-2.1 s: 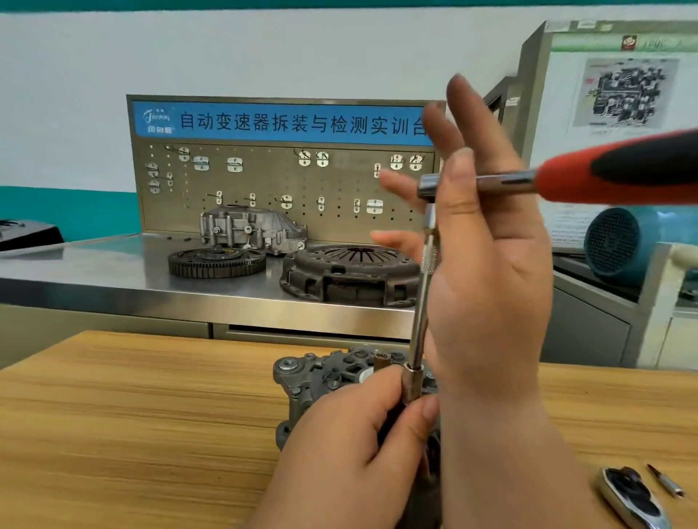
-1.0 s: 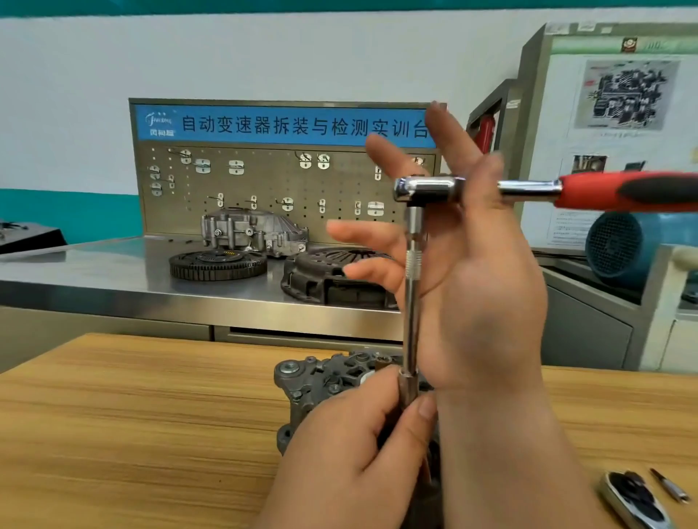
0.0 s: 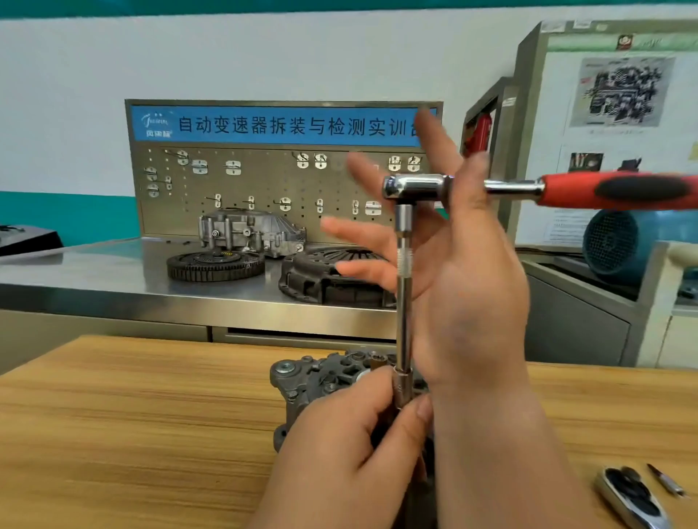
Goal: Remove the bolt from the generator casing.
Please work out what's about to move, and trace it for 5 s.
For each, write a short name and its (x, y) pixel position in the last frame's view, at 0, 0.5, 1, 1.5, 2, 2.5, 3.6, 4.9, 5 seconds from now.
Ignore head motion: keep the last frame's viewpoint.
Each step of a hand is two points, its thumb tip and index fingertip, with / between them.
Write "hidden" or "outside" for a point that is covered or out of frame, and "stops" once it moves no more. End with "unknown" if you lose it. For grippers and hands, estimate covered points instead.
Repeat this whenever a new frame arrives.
red-handled ratchet wrench with extension and socket: (410, 188) (417, 188) (414, 189) (427, 190) (419, 189) (406, 187) (422, 190) (428, 189) (408, 189)
left hand: (439, 407)/(434, 386) (442, 407)/(442, 395) (434, 409)/(431, 393) (436, 413)/(423, 394) (432, 413)/(428, 395) (425, 414)/(430, 382) (438, 417)/(434, 382) (431, 420)/(437, 382) (429, 427)/(437, 376)
right hand: (467, 162)/(403, 113) (480, 156)/(417, 108) (460, 160)/(418, 108) (490, 158)/(414, 121) (458, 155)/(409, 113) (411, 162)/(404, 108) (434, 160)/(423, 106) (476, 154)/(374, 126) (457, 153)/(403, 106)

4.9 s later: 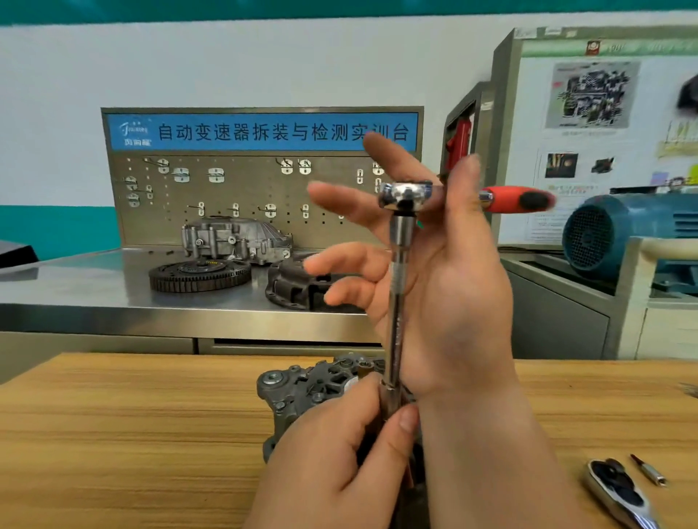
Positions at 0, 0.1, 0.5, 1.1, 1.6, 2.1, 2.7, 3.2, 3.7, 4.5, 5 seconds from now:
red-handled ratchet wrench with extension and socket: (406, 197) (386, 198) (420, 196) (375, 197) (402, 197) (388, 197) (380, 198) (394, 198) (375, 199) (428, 199) (421, 195)
left hand: (417, 427)/(424, 387) (415, 434)/(423, 381) (424, 425)/(417, 396) (420, 429)/(426, 376) (419, 428)/(417, 382) (413, 425)/(411, 381) (411, 425)/(417, 377) (414, 426)/(421, 373) (413, 428)/(419, 375) (427, 435)/(414, 401) (418, 424)/(409, 390)
right hand: (451, 163)/(351, 136) (432, 162)/(378, 117) (460, 163)/(362, 152) (428, 168)/(366, 135) (452, 158)/(381, 129) (434, 169)/(382, 129) (406, 169)/(386, 114) (453, 162)/(391, 110) (408, 158)/(379, 105) (485, 158)/(369, 133) (454, 170)/(373, 152)

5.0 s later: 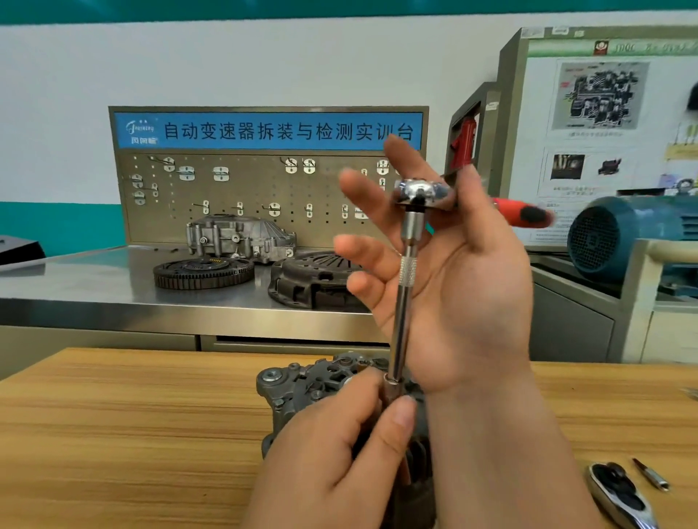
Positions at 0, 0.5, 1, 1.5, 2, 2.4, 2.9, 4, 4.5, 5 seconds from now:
left hand: (414, 422)/(407, 389) (412, 423)/(405, 390) (429, 400)/(419, 399) (419, 399)/(424, 412) (421, 400)/(437, 406) (422, 385)/(442, 397) (419, 386)/(439, 383) (430, 393)/(448, 372) (428, 393)/(456, 359) (435, 402)/(455, 366)
right hand: (454, 169)/(373, 150) (460, 158)/(381, 146) (448, 172)/(365, 174) (445, 170)/(371, 190) (450, 165)/(361, 161) (464, 161)/(375, 139) (458, 158)/(385, 131) (464, 170)/(362, 169) (462, 165)/(374, 158) (454, 162)/(373, 146)

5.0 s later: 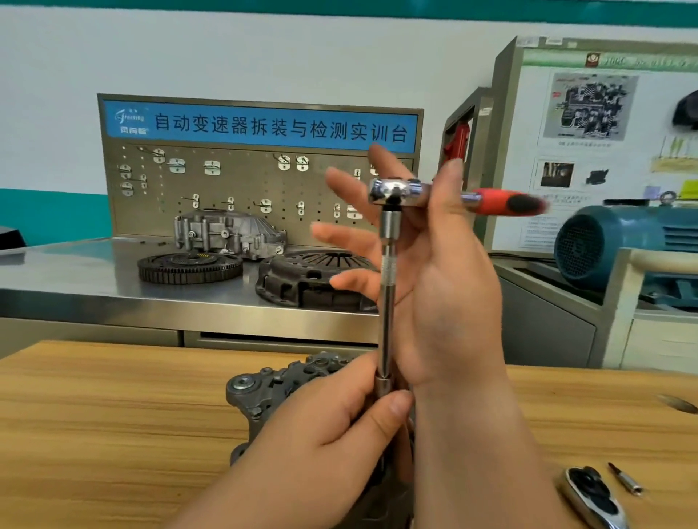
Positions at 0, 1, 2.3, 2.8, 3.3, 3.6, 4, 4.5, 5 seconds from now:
red-handled ratchet wrench with extension and socket: (395, 192) (413, 191) (394, 192) (399, 193) (380, 196) (384, 193) (407, 202) (281, 198) (254, 209)
left hand: (412, 404)/(435, 367) (414, 394)/(431, 383) (415, 397)/(421, 397) (414, 400)/(418, 399) (411, 400)/(421, 395) (403, 382)/(420, 389) (398, 382)/(422, 386) (354, 334)/(376, 380) (349, 326)/(366, 367)
right hand: (439, 160)/(359, 141) (460, 161)/(355, 154) (416, 162)/(397, 99) (407, 162)/(407, 83) (404, 165)/(370, 108) (427, 151)/(355, 137) (417, 245)/(361, 255) (369, 480)/(377, 454) (388, 400)/(396, 418)

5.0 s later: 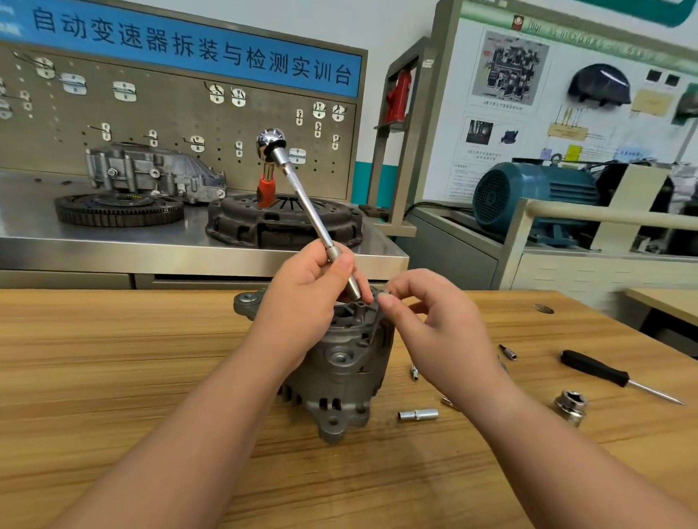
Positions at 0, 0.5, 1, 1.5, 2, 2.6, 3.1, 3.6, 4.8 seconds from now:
red-handled ratchet wrench with extension and socket: (273, 145) (297, 144) (298, 150) (304, 153) (305, 154) (296, 96) (295, 150) (329, 168) (359, 175)
long thin bolt: (381, 311) (463, 422) (463, 447) (463, 447) (463, 447) (463, 447) hidden hidden hidden
long chrome socket: (418, 416) (418, 416) (418, 416) (424, 422) (438, 428) (438, 428) hidden hidden hidden
left hand: (347, 245)/(368, 269) (357, 257)/(368, 280) (361, 262)/(371, 282) (366, 264)/(375, 284) (361, 267)/(370, 286) (356, 246)/(361, 262) (344, 279)/(350, 290) (358, 306)/(362, 306) (372, 314)/(377, 319)
right hand: (376, 295)/(381, 308) (445, 381)/(460, 399) (433, 381)/(439, 376) (414, 421)/(405, 413) (374, 315)/(371, 274) (375, 351)/(366, 300) (361, 386)/(346, 340) (386, 335)/(370, 314) (384, 121)/(354, 163)

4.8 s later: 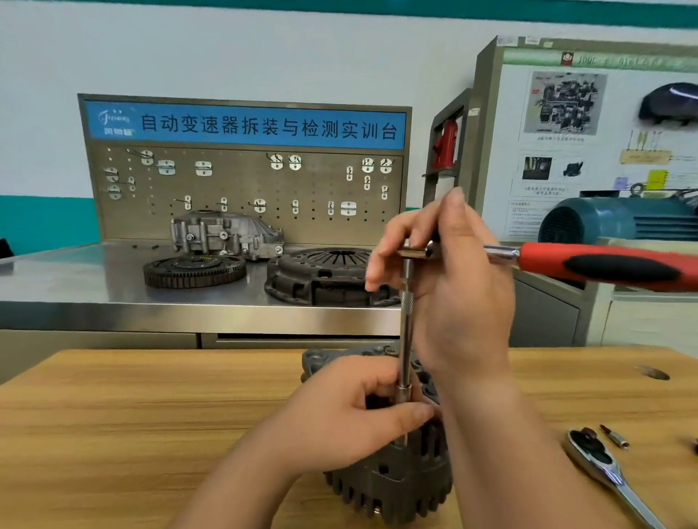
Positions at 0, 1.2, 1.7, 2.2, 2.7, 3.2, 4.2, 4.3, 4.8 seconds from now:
red-handled ratchet wrench with extension and socket: (413, 252) (434, 245) (420, 242) (422, 247) (405, 242) (423, 241) (425, 241) (418, 240) (435, 239)
left hand: (437, 405)/(443, 411) (426, 403)/(404, 422) (435, 392)/(415, 411) (427, 401)/(443, 425) (436, 391)/(432, 423) (437, 392)/(429, 407) (437, 394)/(436, 417) (438, 394)/(430, 410) (436, 393)/(440, 417)
right hand: (439, 198)/(408, 245) (388, 224)/(390, 261) (452, 215)/(424, 228) (400, 218)/(378, 238) (438, 214)/(392, 231) (454, 210)/(406, 217) (460, 209)/(403, 207) (451, 208)/(418, 204) (463, 218)/(401, 216)

